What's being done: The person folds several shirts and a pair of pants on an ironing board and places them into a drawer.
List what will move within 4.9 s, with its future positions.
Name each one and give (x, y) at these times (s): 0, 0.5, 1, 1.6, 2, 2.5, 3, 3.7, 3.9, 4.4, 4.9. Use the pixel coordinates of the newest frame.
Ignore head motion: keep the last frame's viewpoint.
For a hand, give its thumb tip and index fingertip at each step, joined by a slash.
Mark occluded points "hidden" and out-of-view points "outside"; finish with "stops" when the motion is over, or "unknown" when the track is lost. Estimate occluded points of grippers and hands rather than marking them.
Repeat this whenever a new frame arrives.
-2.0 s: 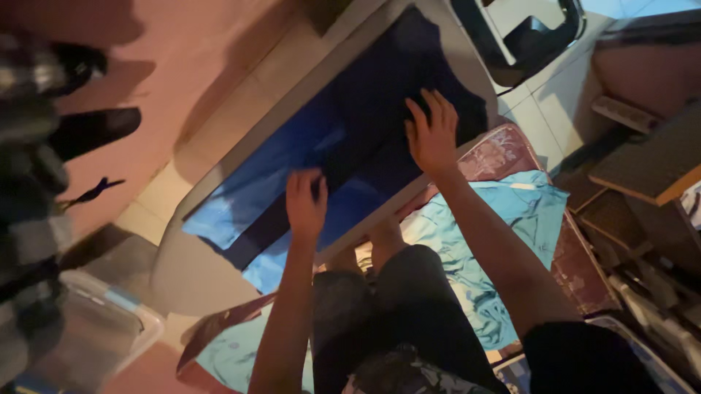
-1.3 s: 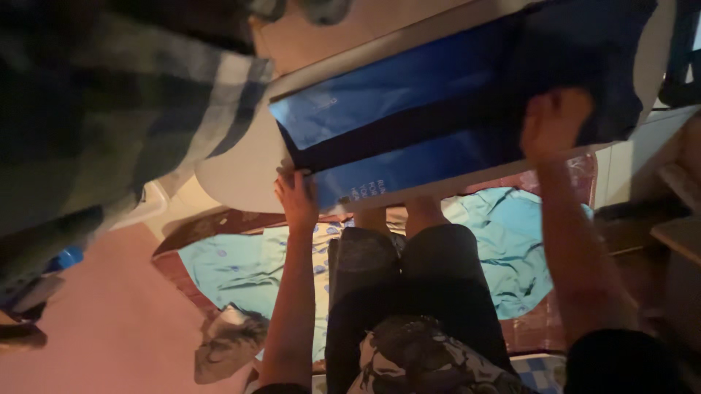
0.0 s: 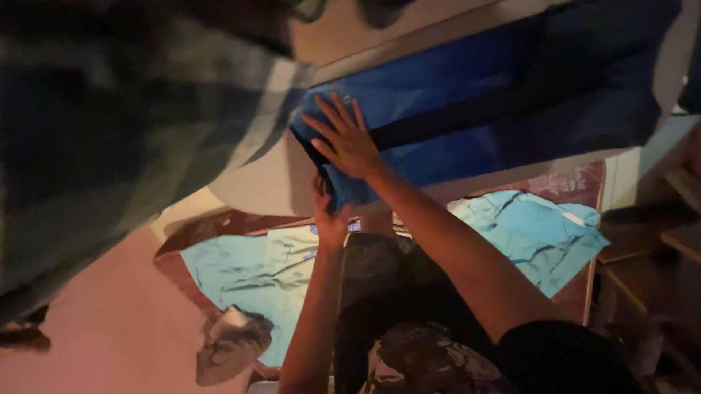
blue and navy jersey: (482, 104) (623, 64) (670, 50) (575, 81) (566, 90) (529, 128) (526, 130) (557, 126) (545, 120) (611, 159) outside
left hand: (350, 203)/(328, 180) (610, 171)/(603, 148) (650, 160)/(652, 145) (463, 53)/(456, 40) (449, 50)/(444, 41) (443, 58)/(435, 49) (559, 33)/(549, 32) (465, 125)/(443, 108) (514, 138)/(498, 120) (494, 218)/(486, 201) (554, 84)/(555, 67)
right hand: (314, 141)/(307, 113) (611, 90)/(576, 59) outside (482, 170)/(502, 160) (461, 191)/(478, 169) (496, 209)/(504, 206) (530, 168)/(536, 170) (496, 131)/(525, 94) (500, 130)/(532, 96) (571, 174)/(588, 131) outside

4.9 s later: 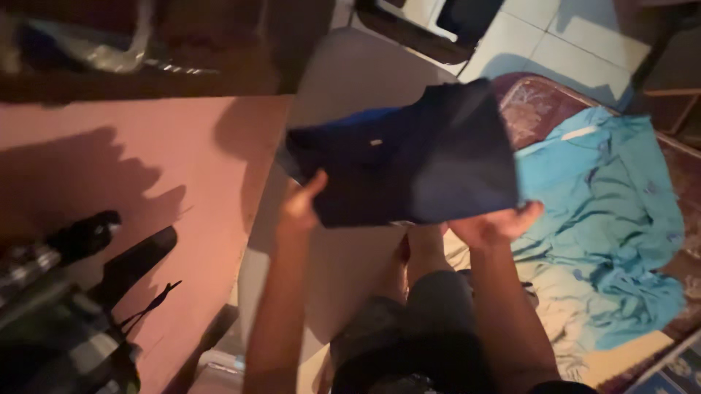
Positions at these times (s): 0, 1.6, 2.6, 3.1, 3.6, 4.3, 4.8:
blue and navy jersey: (411, 162) (401, 87) (377, 127) stops
red shorts: hidden hidden (343, 206) (339, 215) (325, 284) outside outside
left hand: (325, 176)/(326, 159) (416, 62)/(401, 38) (331, 241)/(315, 232) (342, 260)/(314, 243) (346, 297)/(329, 279) outside outside

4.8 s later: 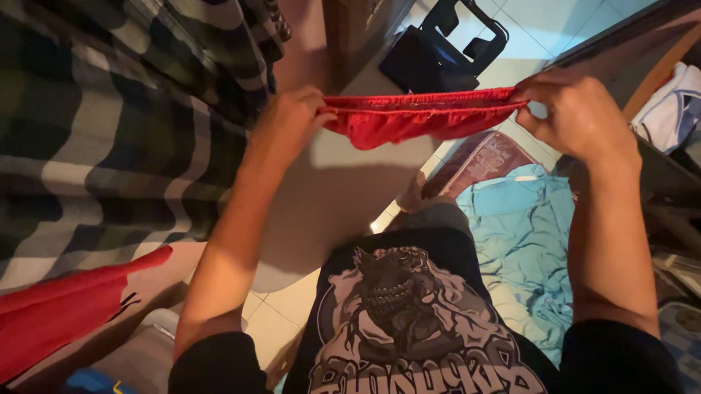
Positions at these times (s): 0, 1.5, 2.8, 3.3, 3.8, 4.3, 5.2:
red shorts: (416, 118) (359, 163) (330, 167) (328, 168) (366, 133) (439, 57) (432, 71)
left hand: (331, 120)/(322, 112) (327, 229)/(330, 225) (324, 201)/(325, 204) (332, 193)/(326, 196) (348, 155)/(353, 151) (406, 43)/(397, 31) (465, 76)/(453, 51)
right hand: (519, 115)/(522, 97) (432, 184)/(423, 176) (338, 213)/(330, 190) (329, 149)/(338, 134) (393, 138)/(394, 126) (448, 102)/(455, 92) (539, 211)/(537, 225)

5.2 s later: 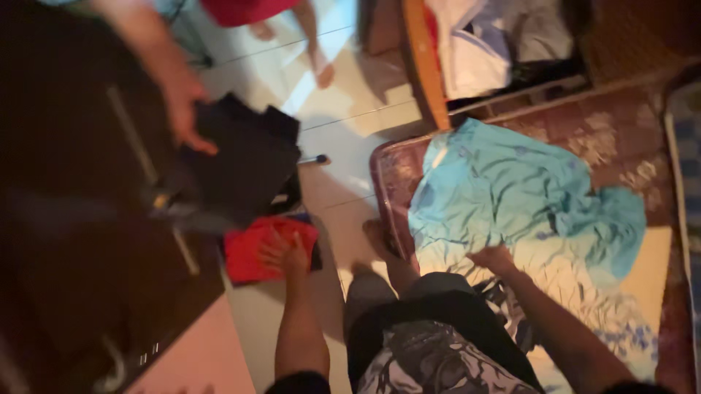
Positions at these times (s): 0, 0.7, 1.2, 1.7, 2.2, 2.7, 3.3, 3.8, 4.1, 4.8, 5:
white jersey with blue collar: (473, 46) (473, 46) (473, 46) (473, 46) (473, 46) (473, 46) (505, 41) (467, 56) (458, 48) (513, 100) (510, 98)
cream folded shorts: hidden hidden hidden hidden hidden hidden outside (421, 21) (439, 26) (564, 70) (529, 40)
left hand: (294, 225)/(264, 221) (281, 231)/(296, 216) (287, 236)/(293, 230) (335, 225)/(317, 222) (447, 181)/(441, 171) (427, 80)/(425, 70) (441, 44)/(446, 50) (423, 67)/(434, 70) (435, 74)/(443, 85) (526, 110)/(509, 89) (522, 83)/(496, 75)
right hand: (461, 254)/(473, 261) (389, 200)/(390, 191) (321, 205)/(326, 182) (438, 241)/(437, 229) (466, 227)/(479, 211) (451, 58)/(478, 22) (515, 34)/(524, 21) (435, 66)/(460, 25) (449, 71)/(480, 36) (512, 123)/(528, 97) (491, 107)/(518, 73)

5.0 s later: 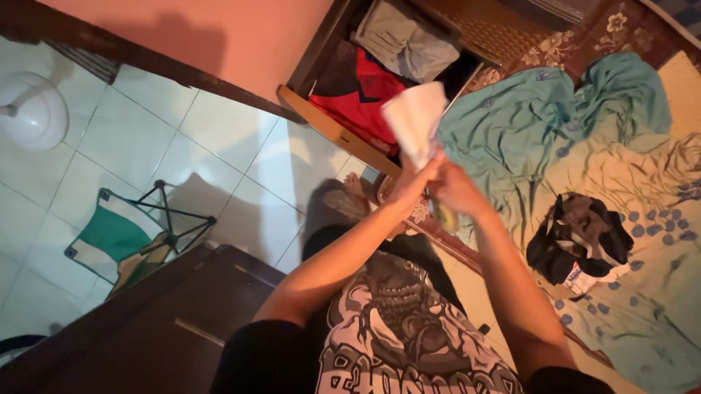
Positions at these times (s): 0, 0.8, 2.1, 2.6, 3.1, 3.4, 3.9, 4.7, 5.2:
white jersey with blue collar: (436, 164) (317, 110) (360, 97) (358, 100) (359, 103) (391, 119) stops
cream folded shorts: (414, 118) (293, 70) (261, 128) (257, 135) (268, 125) (283, 117) (333, 96) (338, 96) (332, 92)
gray shorts: (405, 42) (405, 42) (405, 42) (405, 42) (405, 42) (405, 42) (390, 48) (404, 34) (404, 30)
left hand: (435, 159)/(413, 146) (286, 117)/(294, 119) (240, 135)/(250, 143) (239, 142)/(246, 146) (251, 131)/(255, 136) (262, 116)/(275, 123) (316, 83)/(332, 95) (321, 97)/(329, 95) (316, 86)/(330, 95)
right hand: (427, 186)/(427, 148) (287, 121)/(310, 98) (332, 128)/(342, 116) (341, 69)/(358, 50) (345, 70)/(371, 60) (406, 57)/(429, 72) (390, 82)/(398, 82) (373, 50)/(392, 59) (366, 63)/(386, 54)

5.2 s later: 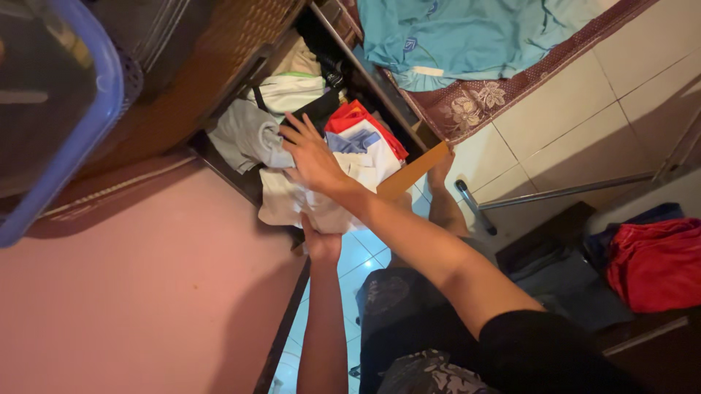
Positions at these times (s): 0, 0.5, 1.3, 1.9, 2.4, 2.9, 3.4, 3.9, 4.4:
cream folded shorts: (312, 195) (313, 194) (315, 188) (321, 186) (321, 202) (308, 147) (265, 127) (275, 111) (279, 104)
gray shorts: (250, 136) (256, 126) outside outside (653, 256) stops
green and white garment: (291, 92) (301, 88) (634, 178) (699, 170) (645, 170) stops
left hand: (302, 214)/(315, 197) (304, 212)/(316, 194) (301, 210)/(317, 193) (318, 209)/(320, 195) (310, 228)/(323, 207) (288, 194)/(288, 166) (238, 148)/(244, 131) (265, 141)/(234, 139) (266, 104)/(251, 100)
right hand: (285, 171)/(280, 144) (281, 149)/(283, 116) outside outside/(658, 256) (448, 223)/(438, 216) (342, 130)/(334, 104) (289, 67)/(278, 48) (289, 61)/(292, 36) (271, 91)/(269, 66)

